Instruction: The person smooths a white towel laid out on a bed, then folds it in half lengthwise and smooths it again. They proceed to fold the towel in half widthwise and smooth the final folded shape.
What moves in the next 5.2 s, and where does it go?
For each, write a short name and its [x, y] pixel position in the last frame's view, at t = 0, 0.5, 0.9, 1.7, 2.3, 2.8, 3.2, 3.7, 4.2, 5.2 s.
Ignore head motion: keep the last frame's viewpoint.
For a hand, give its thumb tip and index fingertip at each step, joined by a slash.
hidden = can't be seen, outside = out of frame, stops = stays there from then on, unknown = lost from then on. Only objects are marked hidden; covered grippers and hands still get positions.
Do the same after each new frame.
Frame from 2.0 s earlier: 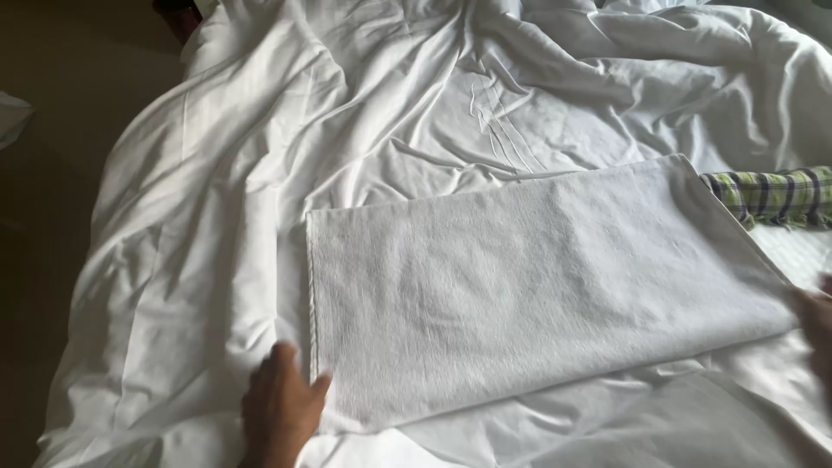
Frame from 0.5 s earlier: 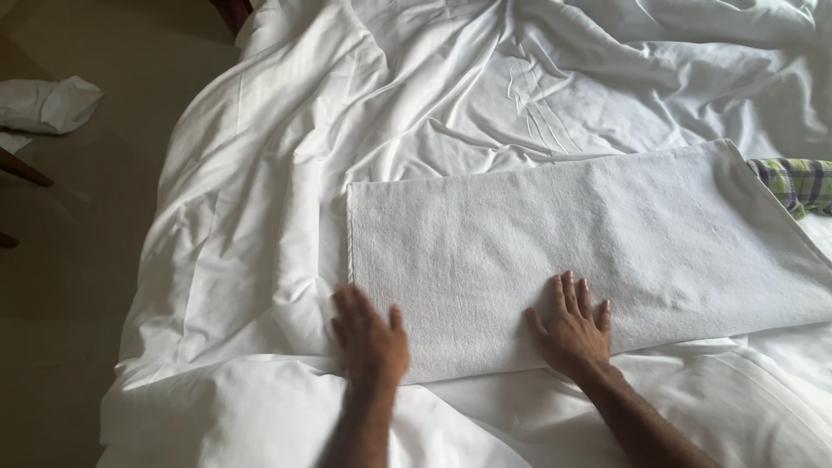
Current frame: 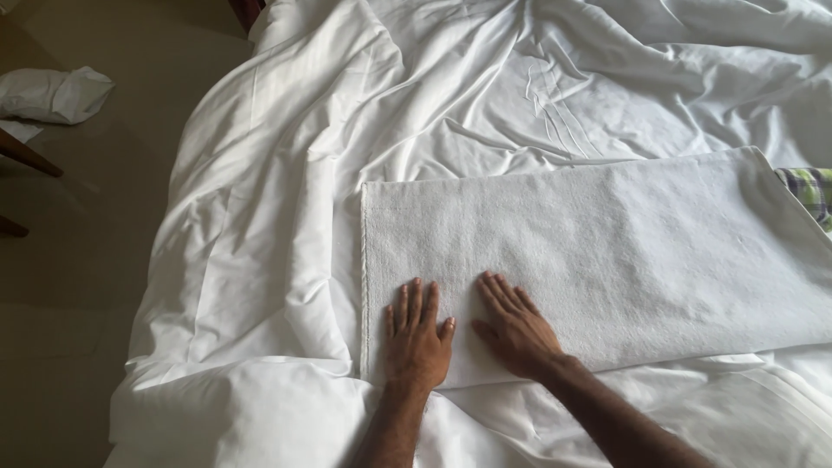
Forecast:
left hand: [455, 320]/[433, 282] [416, 304]/[376, 278] [466, 302]/[449, 266] [430, 275]/[406, 241] [391, 269]/[341, 254] [466, 276]/[458, 240] [453, 240]/[440, 207] [426, 214]/[404, 184] [395, 207]/[370, 180] [421, 206]/[389, 183]
right hand: [475, 323]/[483, 278] [497, 310]/[518, 265] [475, 312]/[473, 272] [481, 284]/[491, 243] [519, 270]/[538, 233] [467, 277]/[464, 241] [458, 242]/[465, 206] [459, 227]/[479, 189] [481, 206]/[506, 173] [471, 208]/[493, 176]

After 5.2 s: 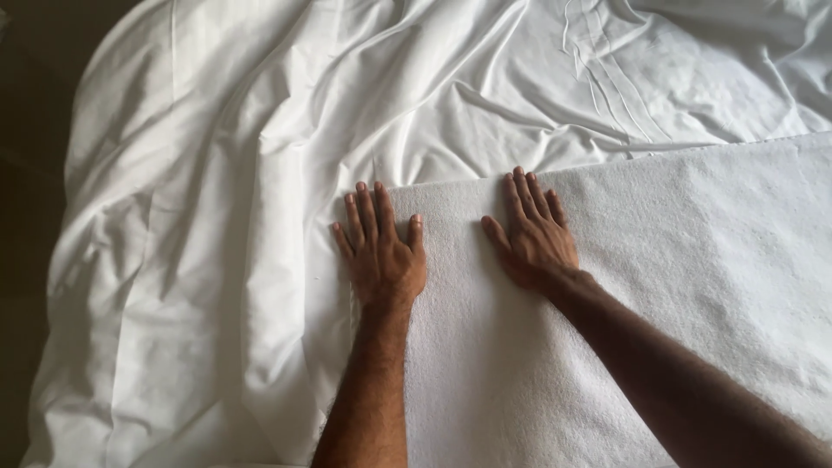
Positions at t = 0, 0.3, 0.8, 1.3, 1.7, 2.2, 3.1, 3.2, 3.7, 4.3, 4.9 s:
white towel: [632, 307] [632, 307] [632, 307] [632, 307] [632, 307] [632, 307] [632, 307] [632, 307] [632, 307] [617, 302] [610, 330]
left hand: [417, 216]/[373, 183] [409, 237]/[367, 203] [388, 288]/[346, 252] [371, 316]/[334, 282] [452, 350]/[430, 303] [510, 384]/[477, 330] [488, 386]/[452, 334] [483, 386]/[446, 333] [383, 348]/[320, 325] [357, 298]/[343, 299] [353, 193]/[347, 205]
right hand: [484, 218]/[511, 172] [494, 240]/[523, 193] [514, 285]/[537, 236] [528, 320]/[551, 269] [522, 351]/[542, 304] [538, 397]/[554, 337] [535, 450]/[543, 382] [538, 445]/[551, 378] [563, 419]/[588, 359] outside/[492, 413] [399, 456]/[376, 421]

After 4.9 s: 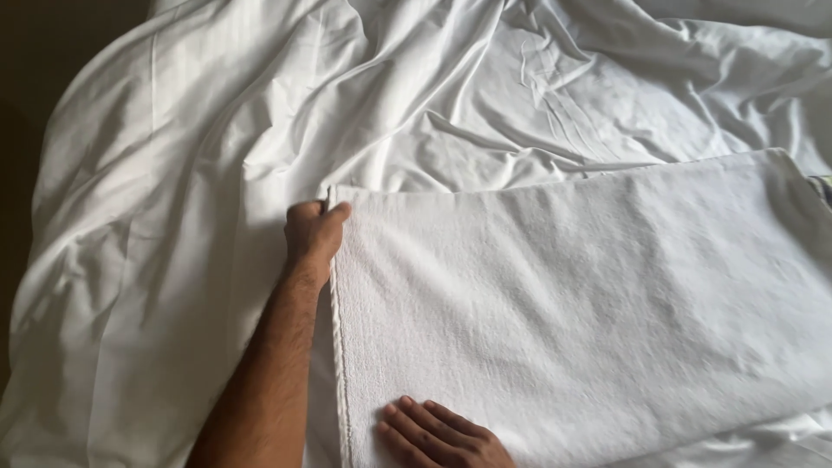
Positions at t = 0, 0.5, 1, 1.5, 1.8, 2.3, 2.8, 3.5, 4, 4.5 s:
white towel: [588, 315] [532, 288] [503, 269] stops
left hand: [346, 208]/[340, 220] [287, 180]/[259, 170] [506, 333]/[489, 289] [505, 360]/[478, 312] [475, 356]/[444, 310] [435, 353]/[393, 316] [414, 351]/[369, 319] [371, 343]/[325, 312] [324, 335]/[272, 311] [303, 339]/[251, 320]
right hand: [405, 453]/[380, 422] [299, 465]/[277, 423] [499, 336]/[497, 291] [541, 353]/[561, 301] [563, 348]/[587, 297] [599, 339]/[626, 293] [623, 325]/[654, 282] [669, 310]/[706, 278] [695, 297]/[734, 273] [721, 287]/[762, 274]

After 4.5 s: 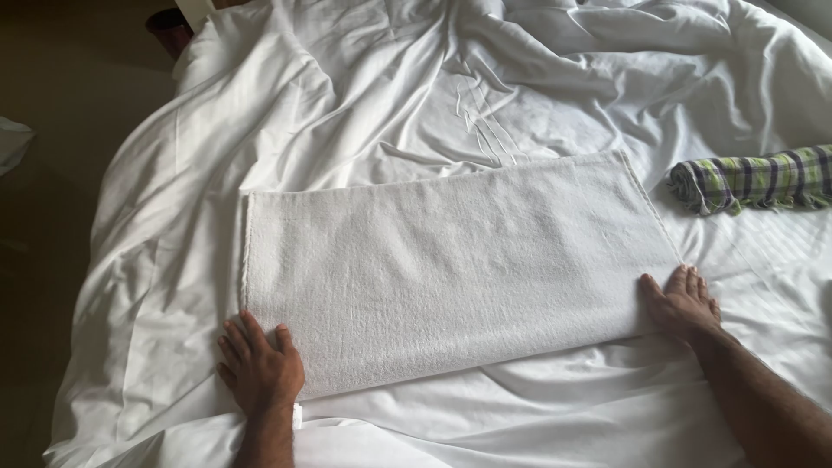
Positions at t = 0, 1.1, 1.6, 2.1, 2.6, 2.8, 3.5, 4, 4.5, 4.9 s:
left hand: [282, 327]/[240, 312] [457, 347]/[444, 309] [411, 331]/[389, 296] [431, 324]/[404, 287] [433, 289]/[423, 255] [425, 275]/[411, 243] [424, 271]/[393, 243] [447, 321]/[424, 284] [412, 320]/[379, 289] [396, 314]/[360, 289]
right hand: [646, 276]/[686, 265] [498, 344]/[506, 300] [520, 327]/[536, 287] [508, 319]/[528, 277] [439, 294]/[442, 257] [438, 282]/[446, 242] [467, 276]/[488, 239] [488, 319]/[500, 278] [514, 314]/[533, 274] [537, 303]/[563, 271]

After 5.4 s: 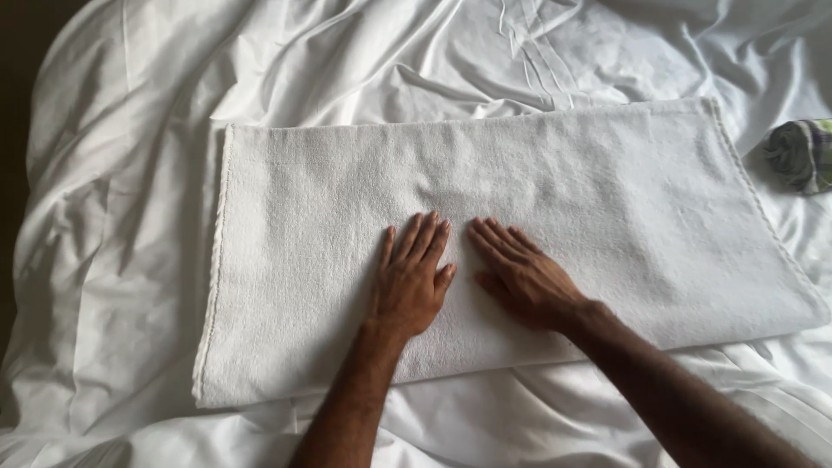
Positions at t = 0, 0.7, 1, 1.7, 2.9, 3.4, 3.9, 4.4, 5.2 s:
left hand: [452, 264]/[442, 220] [411, 212]/[391, 170] [407, 215]/[381, 173] [457, 197]/[447, 155] [355, 150]/[335, 116] [330, 183]/[300, 152] [337, 228]/[306, 196] [349, 279]/[316, 246] [479, 323]/[453, 275]
right hand: [477, 276]/[474, 225] [492, 220]/[502, 172] [507, 215]/[517, 169] [458, 199]/[457, 155] [510, 149]/[525, 112] [552, 165]/[573, 129] [574, 209]/[596, 170] [616, 257]/[640, 212] [544, 320]/[557, 265]

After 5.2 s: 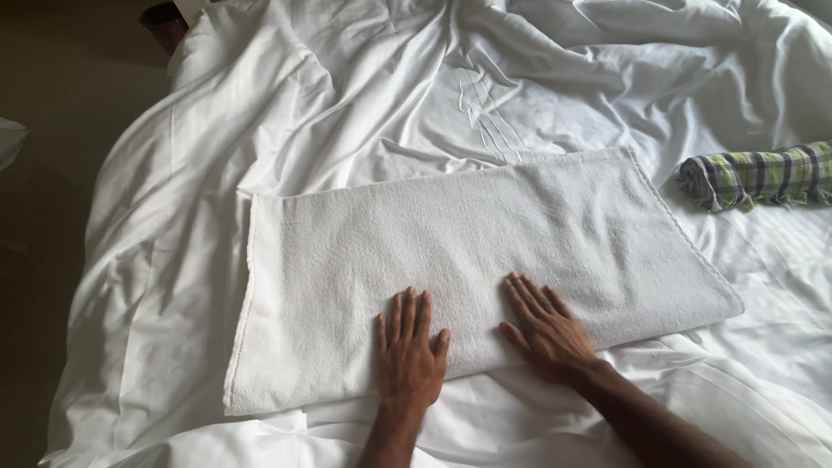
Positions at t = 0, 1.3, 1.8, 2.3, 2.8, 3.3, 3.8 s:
left hand: [447, 328]/[423, 290] [358, 327]/[318, 307] [445, 340]/[423, 301] [394, 323]/[368, 292] [375, 324]/[340, 296] [544, 309]/[527, 265] [559, 266]/[545, 231]
right hand: [502, 323]/[509, 278] [557, 307]/[583, 272] [519, 331]/[526, 288] [554, 309]/[579, 270] [603, 312]/[626, 272] [583, 299]/[585, 260] [571, 279]/[573, 244]

